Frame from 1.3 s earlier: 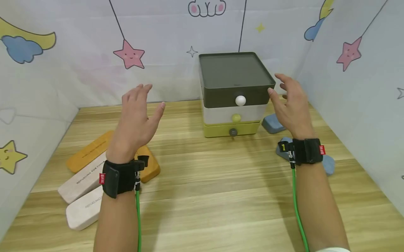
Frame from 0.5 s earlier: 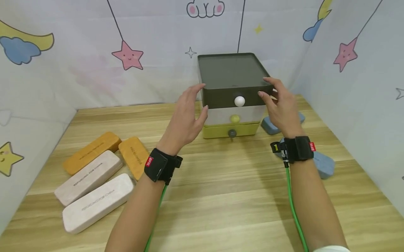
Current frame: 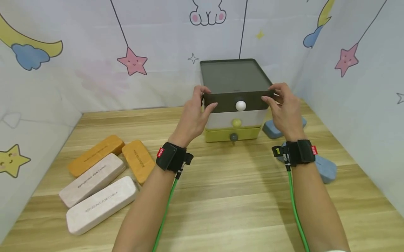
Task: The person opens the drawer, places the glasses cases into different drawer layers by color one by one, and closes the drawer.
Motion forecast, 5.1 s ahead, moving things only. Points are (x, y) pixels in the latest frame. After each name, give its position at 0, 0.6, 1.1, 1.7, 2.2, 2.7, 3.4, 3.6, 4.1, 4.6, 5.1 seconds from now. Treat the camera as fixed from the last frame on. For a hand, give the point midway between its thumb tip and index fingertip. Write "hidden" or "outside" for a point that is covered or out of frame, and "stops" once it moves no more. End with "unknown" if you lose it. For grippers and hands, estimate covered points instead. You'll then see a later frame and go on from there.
three-tier drawer cabinet: (234, 100) (233, 102) (232, 105) (228, 108) (222, 111) (217, 113) (209, 114) (207, 116) (204, 117) (202, 116) (201, 115)
dark green drawer with white knob: (239, 102) (238, 104) (236, 107) (231, 111) (225, 115) (220, 118) (212, 121) (210, 123) (207, 124) stops
left hand: (210, 99) (205, 98) (202, 102) (198, 108) (190, 112) (185, 114) (174, 118) (172, 119) (168, 119) stops
right hand: (262, 94) (262, 96) (262, 99) (259, 104) (254, 108) (248, 109) (241, 112) (240, 113) (237, 114) stops

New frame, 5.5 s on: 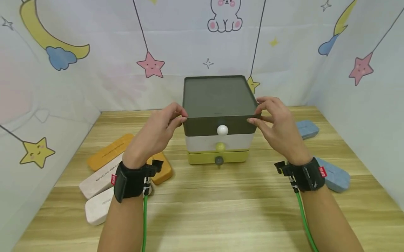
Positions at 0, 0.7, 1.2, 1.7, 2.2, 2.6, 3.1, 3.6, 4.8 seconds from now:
dark green drawer with white knob: (221, 126) (221, 126) (221, 126) (221, 129) (222, 131) (223, 133) (223, 135) (224, 137) (225, 142)
right hand: (249, 119) (216, 133) (215, 133) (215, 135) (216, 138) (217, 140) (217, 143) (218, 146) (221, 156)

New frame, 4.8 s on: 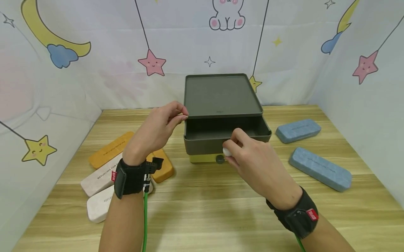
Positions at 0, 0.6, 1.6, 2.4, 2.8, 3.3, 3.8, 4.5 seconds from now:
dark green drawer with white knob: (226, 141) (226, 143) (228, 146) (228, 149) (228, 150) stops
right hand: (222, 155) (223, 160) (228, 167) (231, 173) (231, 176) (233, 178) (232, 181) (230, 182)

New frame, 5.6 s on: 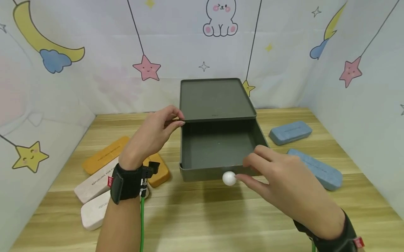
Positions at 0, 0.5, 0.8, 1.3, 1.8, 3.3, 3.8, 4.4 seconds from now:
blue glasses case: (316, 168) (316, 168) (316, 168) (316, 168) (316, 168) (309, 168) stops
right hand: (236, 176) (257, 161) (268, 155) (288, 154) (302, 156) (298, 167) (299, 167) (297, 170)

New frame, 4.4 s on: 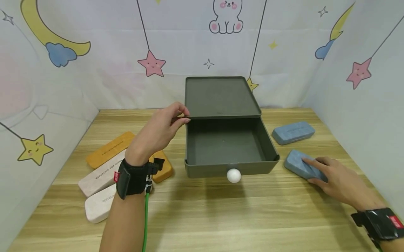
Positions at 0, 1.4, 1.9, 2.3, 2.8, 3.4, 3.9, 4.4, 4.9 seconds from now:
blue glasses case: (312, 169) (317, 158) (316, 153) (319, 151) (313, 146) (286, 140) (265, 131) (252, 126) (238, 127)
right hand: (300, 169) (304, 161) (306, 156) (307, 151) (298, 146) (273, 139) (258, 132) (242, 132) (229, 133)

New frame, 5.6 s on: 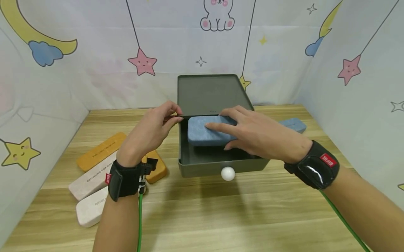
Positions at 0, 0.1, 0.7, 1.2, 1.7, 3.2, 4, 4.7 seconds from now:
right hand: (214, 139) (212, 140) (210, 144) (210, 144) (212, 141) (220, 136) (223, 134) (224, 132)

